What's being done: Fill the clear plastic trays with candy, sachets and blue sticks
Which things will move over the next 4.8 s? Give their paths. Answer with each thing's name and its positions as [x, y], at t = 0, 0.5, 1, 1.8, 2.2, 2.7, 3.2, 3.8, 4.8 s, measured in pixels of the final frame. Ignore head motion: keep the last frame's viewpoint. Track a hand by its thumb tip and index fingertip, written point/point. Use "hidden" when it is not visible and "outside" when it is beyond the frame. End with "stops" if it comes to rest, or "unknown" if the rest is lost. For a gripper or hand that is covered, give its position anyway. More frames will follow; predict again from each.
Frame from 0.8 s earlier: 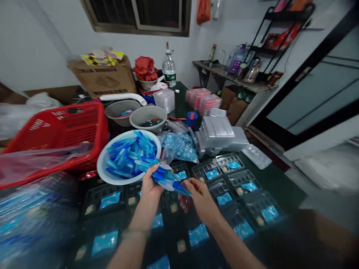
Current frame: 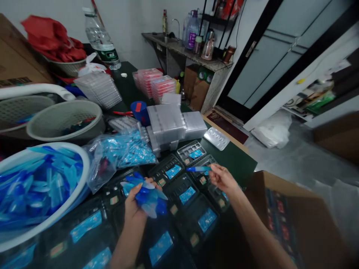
bunch of blue sticks: [145, 194] [157, 212] [163, 206] [167, 214] [176, 214] [184, 217] [189, 225] [188, 225] [172, 234]
blue stick: [198, 170] [190, 146] stops
blue stick: hidden hidden hidden hidden hidden hidden [226, 191] [220, 181] [221, 183]
left hand: [143, 185]/[146, 179] [156, 197]/[157, 190] [165, 193]/[165, 190] [170, 199]/[170, 194] [178, 202]/[177, 194] [188, 207]/[188, 202] [194, 211]/[193, 204] [189, 210]/[189, 200] unknown
right hand: [212, 166]/[211, 169] [199, 137]/[197, 139] [182, 153]/[184, 156] [217, 162]/[214, 162] [208, 163]/[204, 161] [192, 222]/[194, 220] [242, 199]/[238, 197] [223, 189]/[220, 182] [204, 205]/[202, 208]

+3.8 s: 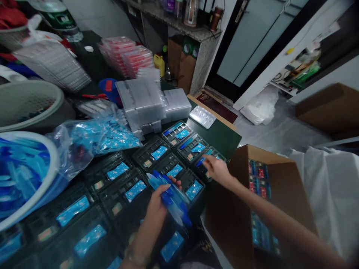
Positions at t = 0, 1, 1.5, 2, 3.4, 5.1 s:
bunch of blue sticks: [171, 197] [155, 207] [147, 212] hidden [111, 233] hidden
blue stick: hidden hidden hidden [160, 179] [162, 168] [162, 168]
blue stick: hidden hidden hidden hidden [169, 200] [147, 149]
right hand: [205, 163]/[203, 158] [187, 179]/[186, 182] [159, 212]/[163, 213] [166, 174]/[165, 175] [176, 199]/[176, 199] [110, 159]/[114, 161]

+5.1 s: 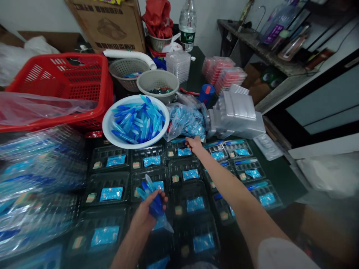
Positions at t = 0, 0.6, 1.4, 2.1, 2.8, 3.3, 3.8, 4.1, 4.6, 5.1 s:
bunch of blue sticks: hidden [163, 199] [168, 217] [165, 216] [175, 223] [162, 222] [165, 220] [171, 220] [174, 221] hidden
blue stick: hidden hidden [189, 188] [189, 161] [187, 163] stops
right hand: [186, 137]/[186, 139] [219, 146]/[219, 142] [194, 176]/[196, 180] [196, 163]/[199, 157] [178, 199]/[181, 202] [201, 184]/[203, 191] [200, 198]/[198, 200] [203, 199]/[201, 192] [190, 208]/[188, 203] [198, 214]/[197, 215]

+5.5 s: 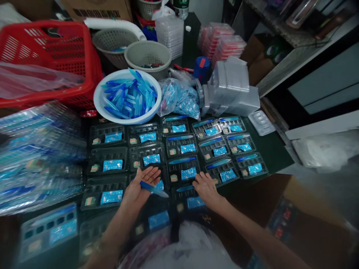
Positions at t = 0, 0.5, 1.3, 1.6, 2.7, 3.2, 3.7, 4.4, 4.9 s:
bunch of blue sticks: hidden hidden hidden hidden [107, 115] [112, 199] [105, 212] [115, 224] [113, 217]
blue stick: [187, 188] hidden hidden hidden hidden hidden [181, 196] stops
blue stick: [154, 190] [157, 192] [139, 129] hidden hidden [143, 131] stops
blue stick: hidden hidden hidden hidden hidden [139, 180] [144, 151] [147, 152] [147, 152]
blue stick: hidden hidden hidden hidden hidden hidden hidden [154, 194] [145, 179]
left hand: [141, 170]/[152, 168] [142, 172]/[152, 170] [95, 155]/[100, 151] [111, 104]/[108, 99] [114, 109]/[116, 108] [119, 193]/[119, 190] [113, 204]/[115, 198] [123, 216]/[126, 211] [116, 203]/[118, 201]
right hand: [197, 185]/[196, 188] [164, 192]/[161, 191] [148, 128]/[145, 127] [149, 131]/[145, 128] [142, 132]/[140, 130] [146, 189]/[145, 189] [148, 151]/[146, 150] [161, 188]/[163, 188] [147, 184]/[148, 185]

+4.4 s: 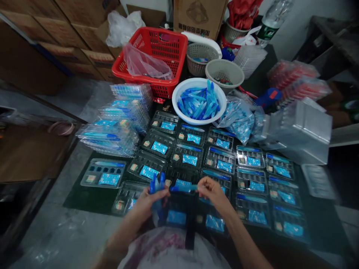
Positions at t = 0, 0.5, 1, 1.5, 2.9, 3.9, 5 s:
bunch of blue sticks: [158, 196] [157, 189] [162, 191] [138, 197] [108, 216] hidden hidden
blue stick: [184, 188] [181, 171] [184, 172] stops
blue stick: hidden hidden [180, 180] [173, 200] [165, 210] hidden hidden
blue stick: hidden hidden hidden hidden hidden [114, 199] [159, 136]
left hand: [166, 193]/[166, 190] [162, 179]/[164, 178] [164, 181]/[166, 179] [141, 184]/[144, 182] [104, 203]/[117, 197] [117, 187]/[123, 183] [144, 155]/[141, 149]
right hand: [198, 188]/[198, 188] [187, 177]/[186, 178] [189, 191]/[187, 189] [185, 204]/[183, 204] [122, 217]/[121, 218] [156, 163]/[157, 162] [169, 141]/[168, 141]

